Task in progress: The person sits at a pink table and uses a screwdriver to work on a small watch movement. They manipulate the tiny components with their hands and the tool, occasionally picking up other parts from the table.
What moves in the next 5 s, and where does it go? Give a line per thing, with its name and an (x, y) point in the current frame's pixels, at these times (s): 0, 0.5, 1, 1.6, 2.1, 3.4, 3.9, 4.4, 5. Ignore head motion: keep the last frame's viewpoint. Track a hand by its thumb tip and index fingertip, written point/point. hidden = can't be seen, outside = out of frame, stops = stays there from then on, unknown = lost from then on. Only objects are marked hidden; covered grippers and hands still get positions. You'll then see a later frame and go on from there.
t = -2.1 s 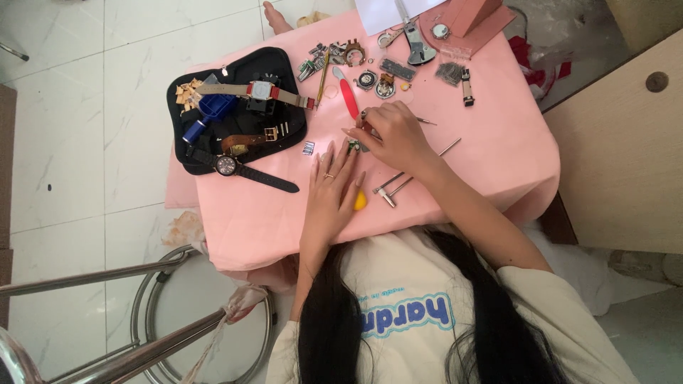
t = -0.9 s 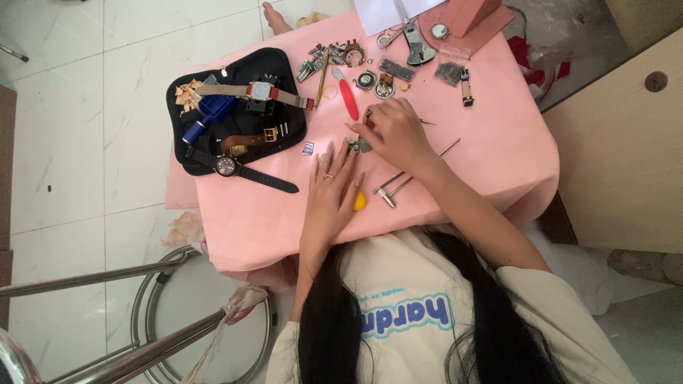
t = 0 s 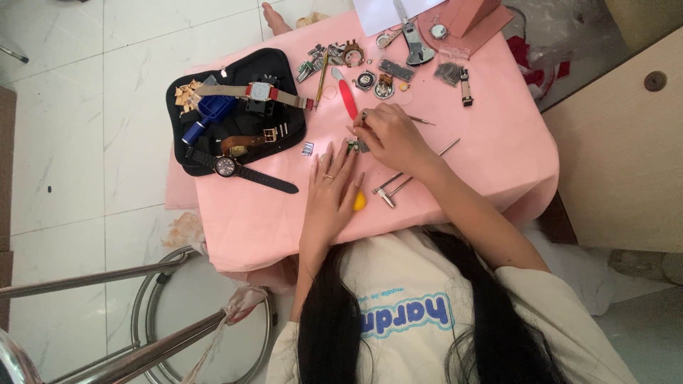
small metal precision screwdriver: (363, 119) (365, 118) (364, 120) (367, 120) (363, 127) (359, 129) stops
right hand: (352, 130)/(359, 125) (351, 131)/(363, 125) (349, 134)/(357, 127) (350, 130)/(363, 126) (349, 138)/(363, 137) stops

